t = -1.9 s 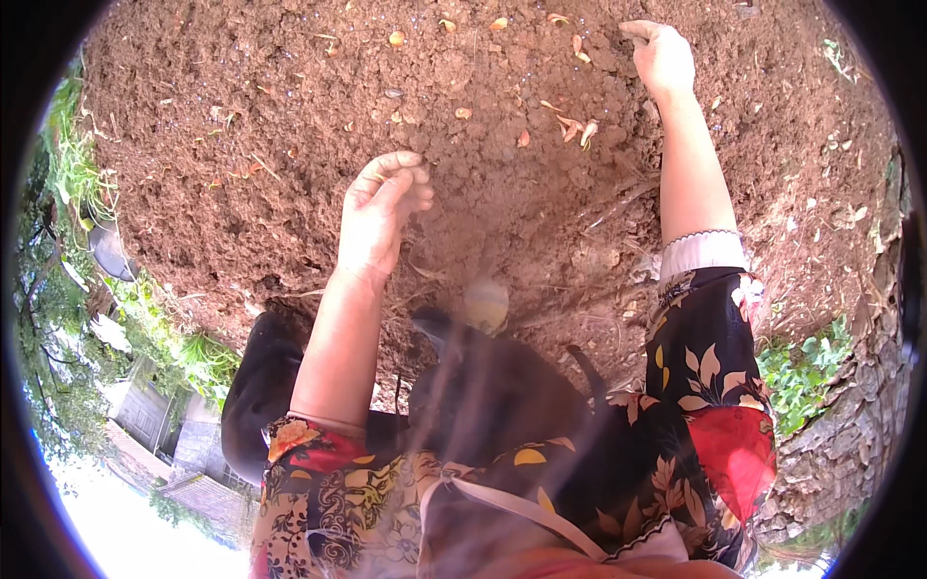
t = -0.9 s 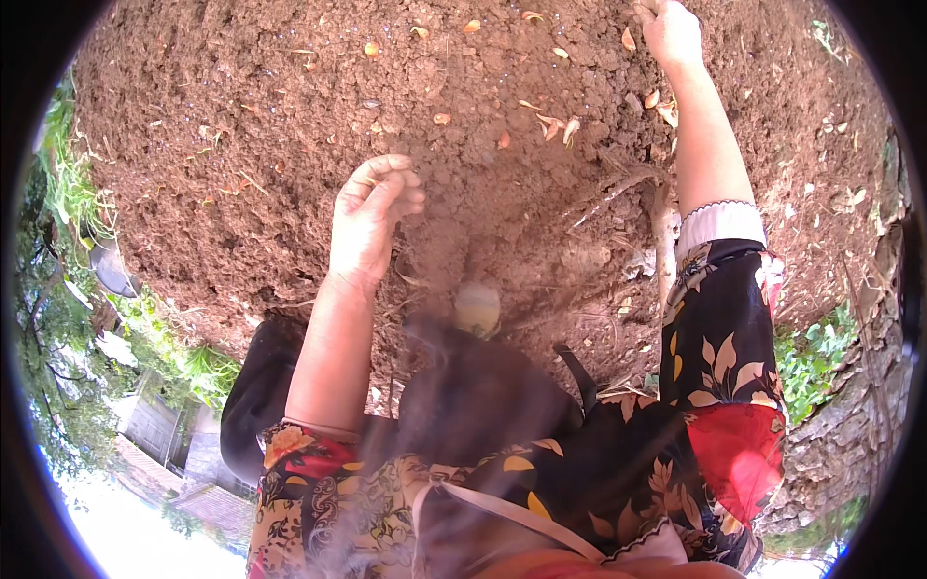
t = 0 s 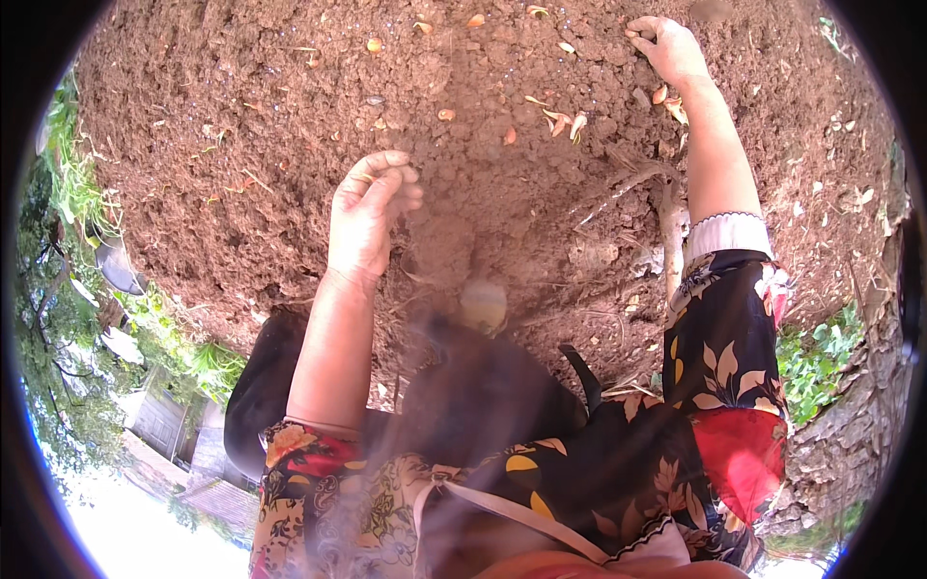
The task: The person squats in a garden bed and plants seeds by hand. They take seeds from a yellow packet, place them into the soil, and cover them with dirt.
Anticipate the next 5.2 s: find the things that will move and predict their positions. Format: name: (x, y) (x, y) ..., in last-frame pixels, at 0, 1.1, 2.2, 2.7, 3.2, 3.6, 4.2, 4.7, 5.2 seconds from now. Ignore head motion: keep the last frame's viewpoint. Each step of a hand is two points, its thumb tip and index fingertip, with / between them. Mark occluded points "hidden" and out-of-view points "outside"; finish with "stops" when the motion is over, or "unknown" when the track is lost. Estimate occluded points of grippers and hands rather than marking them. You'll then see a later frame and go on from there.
slender garlic clove: hidden hidden (691, 82) (549, 132) (547, 124) hidden hidden hidden hidden
small tan garlic clove: hidden hidden hidden (510, 130) (487, 88) (481, 98) (518, 109) (612, 101) hidden
left hand: (398, 169)/(402, 158) (427, 154)/(433, 143) (437, 166)/(444, 153) (547, 144)/(543, 127) (483, 97)/(489, 96) (478, 105)/(483, 103) (513, 115)/(519, 111) (603, 112)/(598, 103) (568, 123)/(567, 119)
right hand: (632, 39)/(634, 25) (654, 7)/(653, 10) (691, 91)/(696, 83) (562, 137)/(563, 124) (555, 128)/(559, 118) (702, 29)/(708, 30) (707, 39)/(704, 25) (622, 110)/(617, 99) (712, 32)/(713, 30)

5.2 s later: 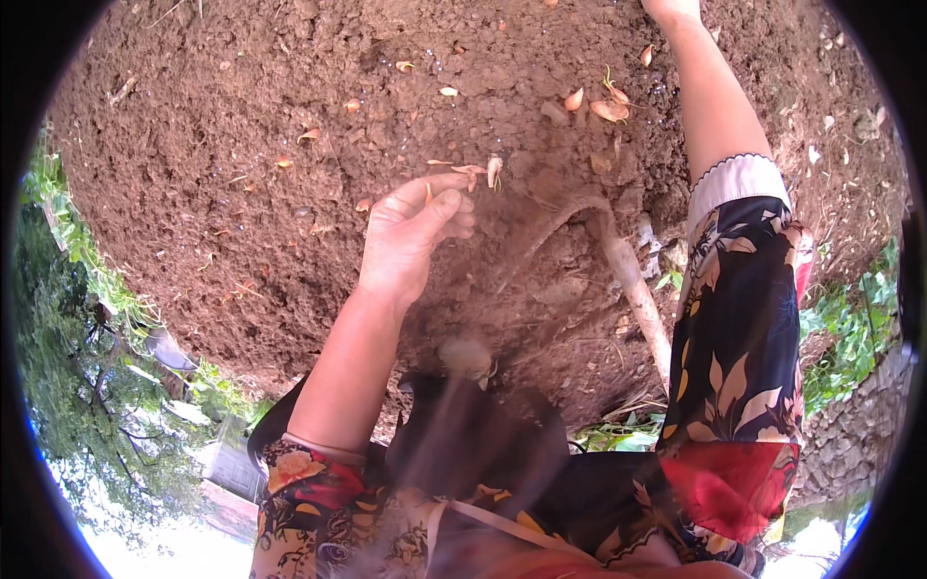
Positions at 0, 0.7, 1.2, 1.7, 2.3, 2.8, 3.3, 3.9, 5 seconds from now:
garlic clove with green sprout: (617, 94) (617, 94) (617, 94) (617, 94) (614, 88) (511, 163) (635, 46) outside hidden
thin orange garlic clove: hidden hidden hidden hidden hidden (487, 179) (454, 139) (363, 215) hidden
left hand: (453, 192)/(461, 181) (466, 216)/(477, 209) (457, 222)/(470, 214) (430, 210)/(442, 203) (450, 226)/(459, 218) (522, 183)/(516, 160) (441, 137)/(457, 140) (358, 214)/(367, 211) (362, 436)/(355, 425)
right hand: outside (655, 52)/(660, 44) (692, 18)/(700, 18) outside (613, 91)/(621, 80) (526, 182)/(528, 174) (619, 59)/(616, 49) outside (419, 479)/(434, 477)

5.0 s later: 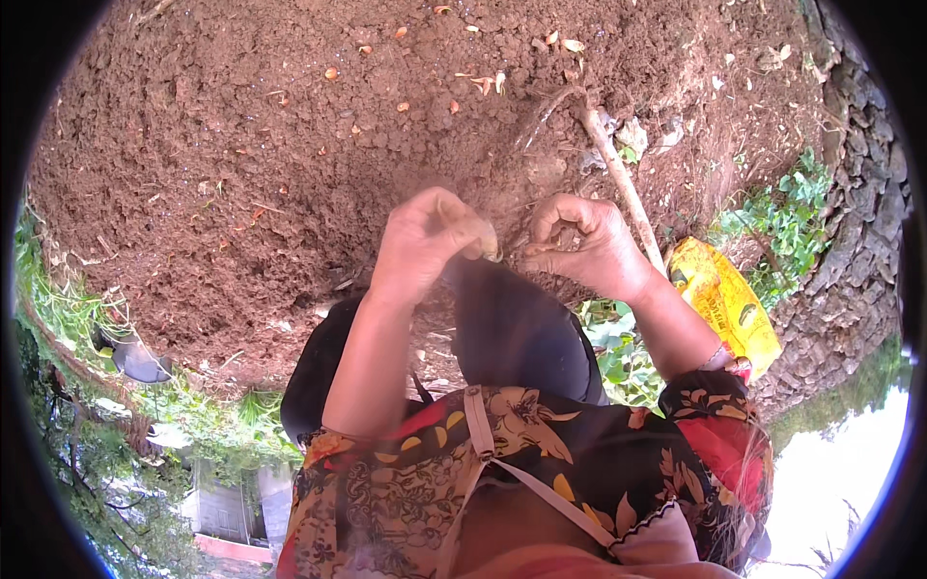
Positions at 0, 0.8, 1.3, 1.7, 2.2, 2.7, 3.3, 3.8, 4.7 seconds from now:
left hand: (485, 220)/(468, 224) (397, 427)/(405, 433) (434, 255)/(443, 247) (440, 216)/(446, 211) (477, 183)/(472, 175) (593, 61)/(568, 12) (562, 63)/(534, 16) (503, 85)/(461, 51) (469, 135)/(437, 111)
right hand: (528, 263)/(547, 243) (705, 306)/(704, 290) (669, 24)/(670, 21) outside outside (608, 55)/(600, 38) outside outside (549, 52)/(543, 49)

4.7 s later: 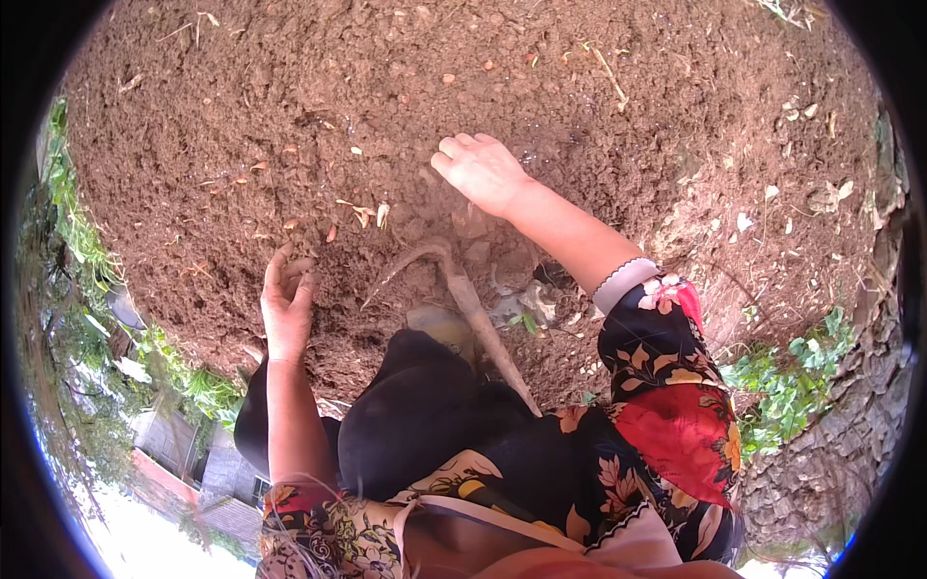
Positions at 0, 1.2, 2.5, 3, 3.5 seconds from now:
large pale garlic clove: (482, 174) (482, 174) (497, 154) hidden hidden
left hand: (311, 277)/(291, 245) (289, 265)/(276, 235) (298, 292)/(283, 265) (288, 294)/(275, 267) (281, 290)/(269, 263)
right hand: (457, 172)/(451, 167) (683, 59)/(682, 55) (506, 154)/(505, 150) (714, 72)/(722, 74) (698, 60)/(701, 60)

